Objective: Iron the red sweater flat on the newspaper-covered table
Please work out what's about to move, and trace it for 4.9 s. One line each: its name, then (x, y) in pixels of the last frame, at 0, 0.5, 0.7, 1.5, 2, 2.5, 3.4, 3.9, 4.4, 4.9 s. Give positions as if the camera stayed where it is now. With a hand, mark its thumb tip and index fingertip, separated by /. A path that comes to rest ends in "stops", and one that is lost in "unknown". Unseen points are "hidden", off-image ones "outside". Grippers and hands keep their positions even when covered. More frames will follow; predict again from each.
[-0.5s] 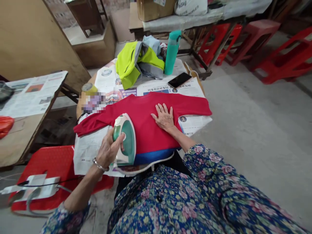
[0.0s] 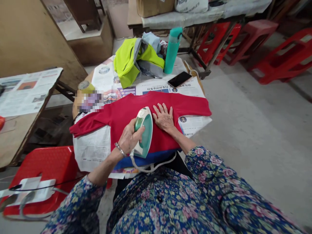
green and white steam iron: (142, 133) (115, 123) (115, 140) (118, 123) (123, 156) (136, 127) (135, 124) (145, 105) (139, 125) (130, 157)
left hand: (144, 126)/(143, 124) (116, 116)/(111, 119) (116, 130)/(110, 138) (119, 114)/(116, 114) (125, 153)/(122, 149) (136, 122)/(135, 118) (138, 120)/(136, 115) (146, 102)/(146, 99) unknown
right hand: (154, 114)/(152, 106) (152, 113)/(151, 105) (152, 113)/(151, 105) (154, 114)/(153, 106) (153, 113)/(152, 106) (153, 114)/(152, 106) (155, 113)/(158, 106) (154, 115)/(158, 108) (153, 114)/(157, 107) (153, 113)/(156, 106)

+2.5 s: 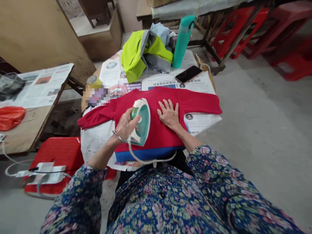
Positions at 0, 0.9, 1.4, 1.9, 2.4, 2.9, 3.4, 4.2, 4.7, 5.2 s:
green and white steam iron: (139, 122) (139, 119) (149, 100) (142, 120) (132, 150) (124, 105) (131, 137) (138, 137) (143, 138) (148, 115)
left hand: (140, 116)/(139, 113) (141, 115)/(140, 110) (150, 97)/(151, 94) unknown
right hand: (158, 110)/(157, 102) (160, 109)/(163, 102) stops

